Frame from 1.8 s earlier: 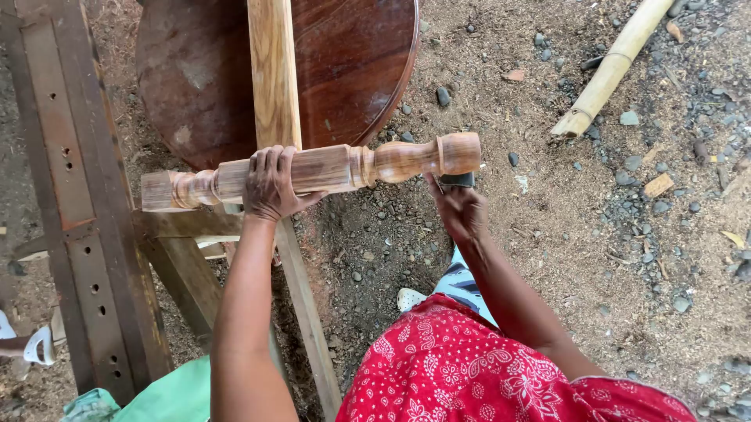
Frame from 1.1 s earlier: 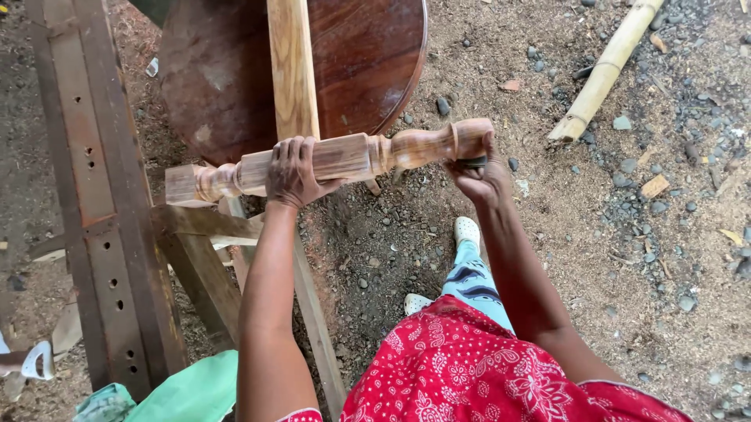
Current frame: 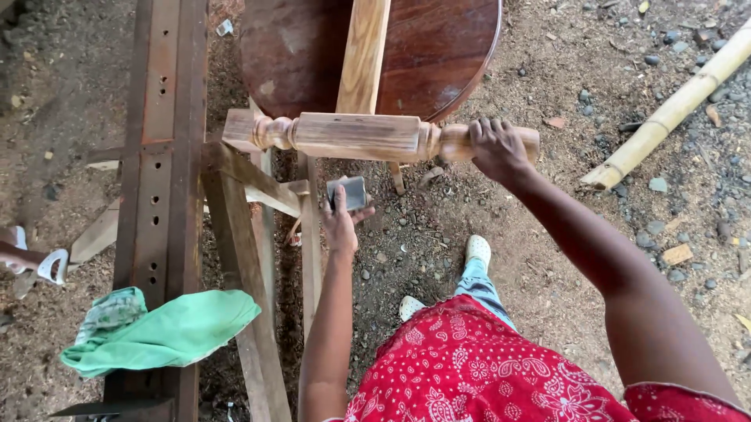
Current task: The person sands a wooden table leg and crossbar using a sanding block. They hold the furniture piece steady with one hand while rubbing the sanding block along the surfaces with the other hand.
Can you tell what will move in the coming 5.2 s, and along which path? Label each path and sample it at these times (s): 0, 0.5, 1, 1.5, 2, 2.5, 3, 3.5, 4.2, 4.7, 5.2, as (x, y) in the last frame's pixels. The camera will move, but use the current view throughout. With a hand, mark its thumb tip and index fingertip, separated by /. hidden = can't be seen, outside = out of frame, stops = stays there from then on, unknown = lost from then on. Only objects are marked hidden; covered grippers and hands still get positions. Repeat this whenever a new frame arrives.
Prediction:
dark grey sanding block: (346, 193) (347, 278) (370, 272) (392, 277) (416, 201) (464, 154) (471, 144) (477, 135) (461, 140) (450, 143) (448, 119)
wooden frame of two turned table legs and crossbar: (360, 64) (356, 83) (369, 62) (383, 50) (404, 23) (408, 11) (405, 7) (393, 7) (378, 16) (378, 4) (394, 2)
left hand: (336, 185)/(337, 177) (341, 273)/(345, 268) (363, 270)/(365, 264) (386, 277)/(391, 269) (418, 210)/(419, 201) (455, 164)/(457, 147) (465, 142)/(466, 151) (479, 139)/(464, 135) (458, 133)/(446, 136) (444, 157)/(449, 134) (451, 133)/(444, 130)
right hand: (479, 144)/(478, 116) (468, 182)/(462, 154) (443, 163)/(449, 131) (450, 158)/(450, 147) (475, 172)/(456, 138) (481, 171)/(476, 133) (487, 174)/(486, 144) (480, 174)/(489, 156) (472, 163)/(472, 133) (460, 160)/(470, 137) (468, 158)/(471, 135)

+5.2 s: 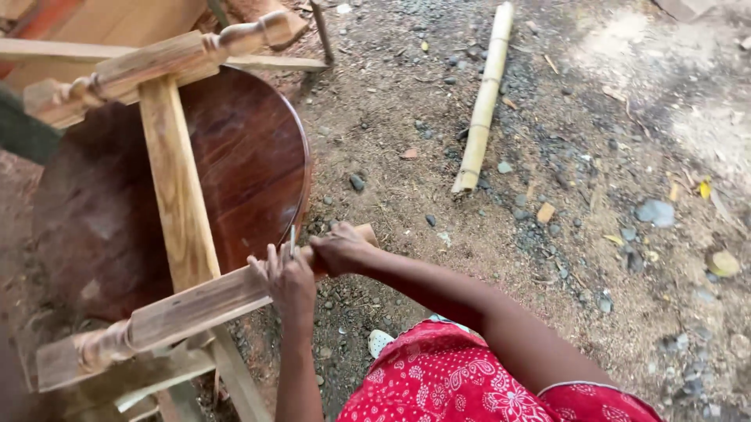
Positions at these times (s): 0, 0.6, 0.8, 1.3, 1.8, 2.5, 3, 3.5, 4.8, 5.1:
dark grey sanding block: (292, 240) (311, 266) (315, 280) (318, 271) (307, 258) (302, 250) (319, 268) (337, 287) hidden hidden
wooden frame of two turned table legs and crossbar: (176, 176) (167, 181) (163, 190) (174, 188) (166, 167) (160, 170) (164, 196) (183, 205) (140, 166) (149, 149)
left hand: (301, 253)/(295, 251) (318, 275)/(296, 256) (319, 291)/(298, 272) (322, 277)/(307, 261) (306, 270)/(275, 274) (325, 287)/(285, 301) (256, 326)/(251, 316) (267, 292)/(237, 277) (290, 245)/(283, 240) (295, 221)/(283, 222)
right hand: (328, 269)/(321, 246) (337, 279)/(329, 251) (341, 279)/(332, 250) (295, 258)/(300, 252) (281, 265)/(299, 247) (295, 268)/(298, 242) (282, 288)/(289, 268) (320, 297)/(314, 279) (272, 233)/(274, 252) (271, 247)/(273, 256)

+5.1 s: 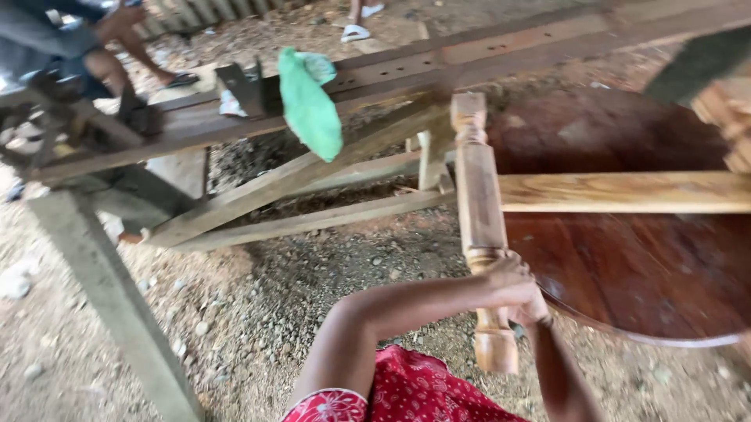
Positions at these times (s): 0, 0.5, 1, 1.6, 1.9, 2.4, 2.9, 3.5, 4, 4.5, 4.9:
dark grey sanding block: hidden hidden (503, 295) (500, 285) (501, 295) (477, 291) (443, 290) (434, 280) hidden hidden hidden
wooden frame of two turned table legs and crossbar: (622, 192) (604, 191) (616, 184) (623, 185) (611, 188) (606, 191) (579, 190) (550, 194) (541, 202) (554, 203) (549, 201)
left hand: (509, 302)/(512, 290) (493, 280)/(507, 269) (483, 281)/(502, 271) (482, 276)/(497, 272) (487, 278)/(493, 278) (454, 280)/(462, 278) (439, 284)/(448, 292) (450, 281)/(450, 293) (445, 275)/(456, 284) (448, 270)/(439, 292) (439, 273)/(458, 286)
right hand: (494, 270)/(485, 270) (494, 287)/(494, 275) (478, 278)/(464, 276) (490, 263)/(464, 267) (489, 269)/(458, 272) (480, 271)/(453, 273) (438, 276)/(452, 286) (424, 348)/(464, 326) (415, 371)/(442, 347) (417, 368)/(443, 345) (418, 370)/(445, 336)

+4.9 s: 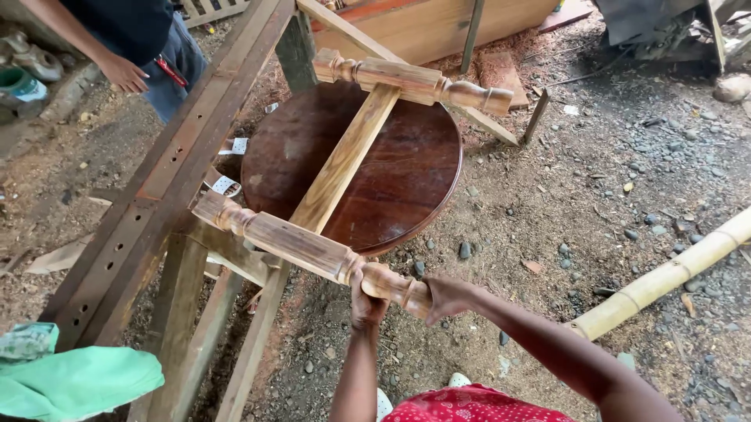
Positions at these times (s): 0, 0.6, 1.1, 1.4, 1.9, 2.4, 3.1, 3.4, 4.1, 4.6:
wooden frame of two turned table legs and crossbar: (347, 155) (350, 145) (353, 148) (357, 142) (358, 142) (360, 151) (351, 150) (347, 152) (356, 152) (341, 138)
left hand: (358, 265)/(376, 259) (370, 249)/(361, 265) (360, 253)/(374, 254) (382, 250)/(374, 264) (369, 251)/(373, 258) (366, 255)/(354, 268) (356, 253)/(361, 258) (353, 255)/(353, 267) (324, 268)/(314, 271) (288, 251)/(280, 250)
right hand: (429, 327)/(411, 292) (424, 314)/(422, 284) (428, 316)/(420, 285) (425, 313)/(426, 285) (423, 310)/(419, 281) (410, 310)/(400, 295) (404, 305)/(397, 297) (397, 311)/(397, 301) (332, 328)/(337, 319) (531, 187)/(543, 180)

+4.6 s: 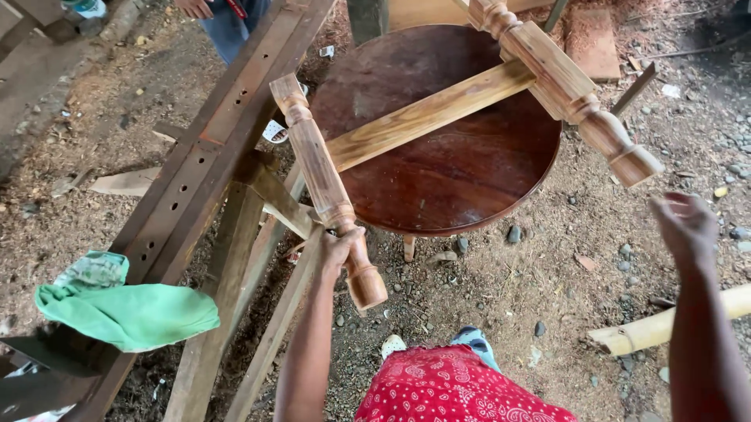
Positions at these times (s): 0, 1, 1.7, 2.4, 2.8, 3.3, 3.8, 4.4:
wooden frame of two turned table legs and crossbar: (429, 114) (422, 111) (435, 104) (427, 98) (420, 88) (416, 88) (418, 88) (411, 89)
left hand: (361, 231)/(350, 227) (332, 214)/(316, 210) (299, 148)/(293, 135) (283, 123)/(274, 129) (274, 127)/(268, 134) (259, 127)/(254, 132) (383, 79)/(386, 70) (387, 92)/(379, 76)
right hand: (649, 201)/(663, 193) (594, 177)/(592, 181) (549, 219)/(555, 225) (492, 152)/(529, 121) (429, 94)/(459, 71) (472, 89)/(487, 57) (499, 102)/(533, 69) (503, 92)/(524, 70)

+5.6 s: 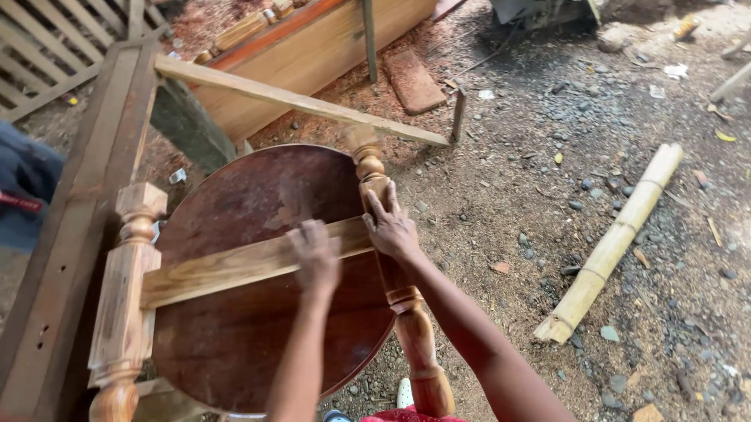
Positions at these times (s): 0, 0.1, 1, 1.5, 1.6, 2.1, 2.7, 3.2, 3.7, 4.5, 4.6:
wooden frame of two turned table legs and crossbar: (258, 260) (255, 260) (257, 271) (272, 265) (270, 264) (275, 261) stops
left hand: (338, 239)/(318, 221) (363, 237)/(363, 214) (362, 236)/(349, 216) (186, 285)/(167, 271) (198, 281)/(178, 269) (206, 306)/(175, 285) (224, 297)/(196, 267) (305, 272)/(268, 239) (193, 286)/(158, 263) (190, 290)/(160, 269) (194, 296)/(159, 274)
right hand: (364, 217)/(369, 190) (365, 216)/(370, 188) (360, 217)/(366, 190) (364, 218)/(374, 189) (364, 217)/(374, 188) (365, 215)/(382, 180) stops

